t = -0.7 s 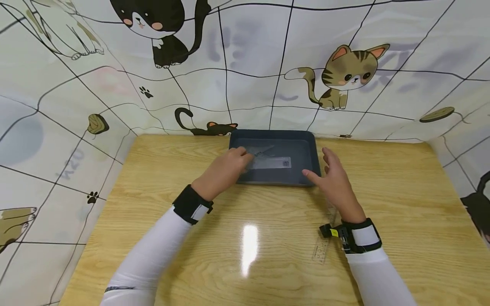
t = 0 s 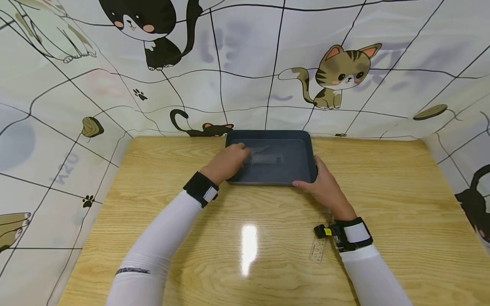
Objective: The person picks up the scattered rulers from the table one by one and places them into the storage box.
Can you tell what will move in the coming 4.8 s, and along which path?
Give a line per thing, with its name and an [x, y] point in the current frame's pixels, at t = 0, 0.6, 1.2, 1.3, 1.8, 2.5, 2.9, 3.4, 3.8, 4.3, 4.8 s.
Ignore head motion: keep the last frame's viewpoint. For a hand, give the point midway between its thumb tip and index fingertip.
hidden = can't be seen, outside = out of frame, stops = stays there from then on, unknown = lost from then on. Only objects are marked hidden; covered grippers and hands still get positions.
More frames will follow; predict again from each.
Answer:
clear stencil ruler with cutout shapes: [324, 224] [324, 224] [324, 224] [324, 224] [324, 224] [324, 224] [323, 224] [322, 222] [319, 223] [319, 219] [309, 206]
left hand: [249, 161] [251, 165] [251, 165] [251, 164] [250, 164] [277, 199] [302, 240] [310, 261] [306, 259] [307, 250] [302, 222]
right hand: [309, 168] [309, 168] [309, 167] [312, 164] [338, 157] [332, 193] [332, 196] [331, 195] [331, 196] [331, 191] [325, 186]

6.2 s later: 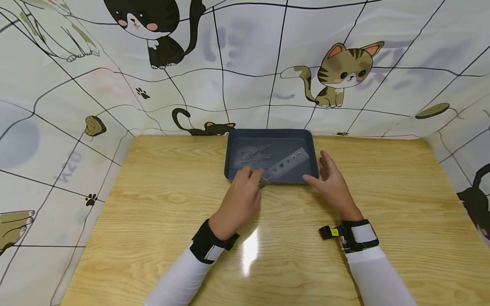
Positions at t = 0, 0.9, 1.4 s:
clear stencil ruler with cutout shapes: [285, 166] [274, 158] [272, 164]
left hand: [263, 178] [256, 160] [261, 160]

